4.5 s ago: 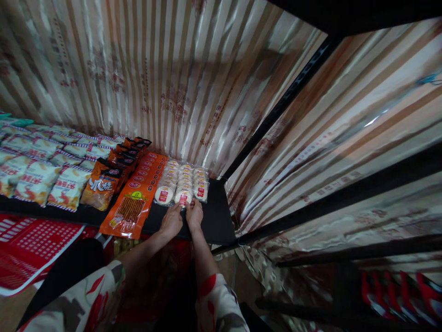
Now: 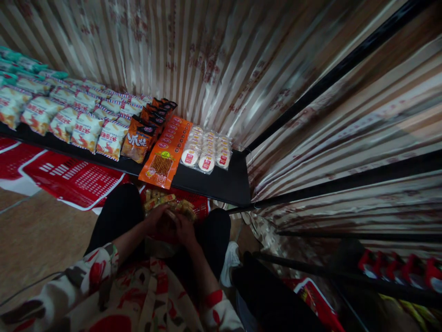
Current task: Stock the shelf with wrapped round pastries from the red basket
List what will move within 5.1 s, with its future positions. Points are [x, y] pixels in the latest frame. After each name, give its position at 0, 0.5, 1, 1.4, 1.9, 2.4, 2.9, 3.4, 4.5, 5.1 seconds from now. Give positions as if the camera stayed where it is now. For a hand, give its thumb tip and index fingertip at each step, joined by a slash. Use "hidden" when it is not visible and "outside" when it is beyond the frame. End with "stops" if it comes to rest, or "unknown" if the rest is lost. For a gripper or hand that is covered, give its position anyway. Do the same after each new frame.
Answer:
wrapped round white pastry with red label: hidden [176, 211] [179, 209] [182, 207] [189, 202] [196, 193] [208, 186] [219, 181] [226, 166] [225, 165]
right hand: [177, 218]/[171, 215] [185, 211]/[181, 211] [189, 204]/[186, 205] [195, 202]/[190, 204] [201, 202]/[197, 202] [205, 201]/[200, 201] [214, 195]/[214, 191] [226, 185]/[224, 184] [233, 169]/[230, 170] [232, 168]/[230, 169]

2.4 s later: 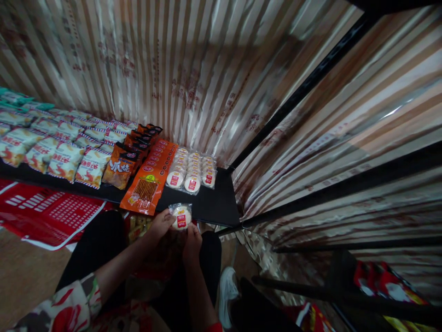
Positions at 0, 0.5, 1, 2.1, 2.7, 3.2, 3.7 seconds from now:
wrapped round white pastry with red label: [180, 218] [192, 209] [204, 202] [210, 185] stops
left hand: [180, 217]/[178, 215] [189, 207]/[190, 207] [198, 200]/[200, 195] [206, 203]/[210, 193] [206, 202]/[210, 193] [206, 204]/[211, 194] [204, 206]/[208, 207]
right hand: [191, 225]/[186, 226] [199, 217]/[200, 213] [211, 206]/[210, 204] [217, 188]/[216, 189] [217, 187]/[216, 188] [216, 188]/[217, 187] [215, 195]/[213, 191]

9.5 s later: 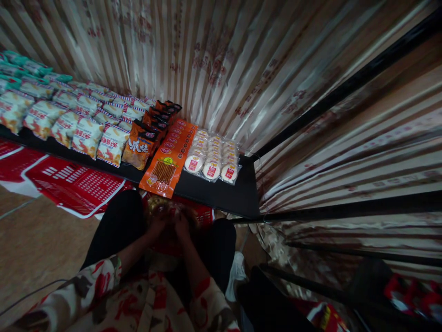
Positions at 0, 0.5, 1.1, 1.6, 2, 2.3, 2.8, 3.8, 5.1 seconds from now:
wrapped round white pastry with red label: hidden hidden hidden hidden [176, 217] [176, 212] [180, 207] [197, 195] [192, 173]
right hand: [178, 212]/[176, 210] [174, 214]/[173, 215] [175, 222]/[174, 222] [175, 220]/[178, 224] [181, 213]/[180, 212] [184, 210]/[183, 208] [187, 209]/[187, 206] [204, 199]/[203, 196] [200, 175]/[198, 177]

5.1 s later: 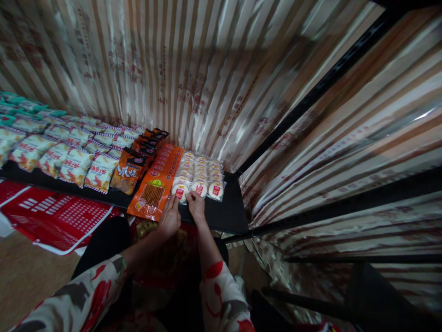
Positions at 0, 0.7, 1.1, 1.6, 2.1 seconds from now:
left hand: [176, 213]/[179, 197] [176, 211]/[180, 195] [176, 211]/[179, 195] [176, 213]/[181, 200] [171, 234]/[177, 228]
right hand: [187, 195]/[186, 196] [187, 193]/[187, 189] [186, 196]/[187, 193] [186, 200]/[186, 197] [179, 226]/[173, 222]

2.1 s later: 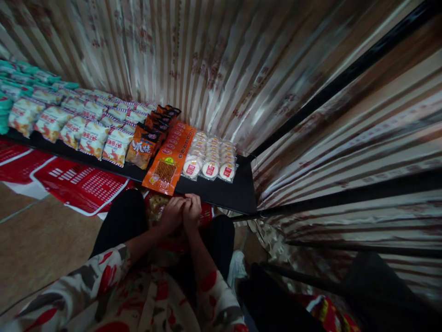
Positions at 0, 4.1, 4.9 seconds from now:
wrapped round white pastry with red label: hidden [175, 217] [184, 214]
left hand: [184, 207]/[188, 203] [169, 216]/[169, 209] [178, 217]/[177, 217]
right hand: [191, 201]/[185, 198] [186, 221]/[183, 214] [193, 207]/[194, 203]

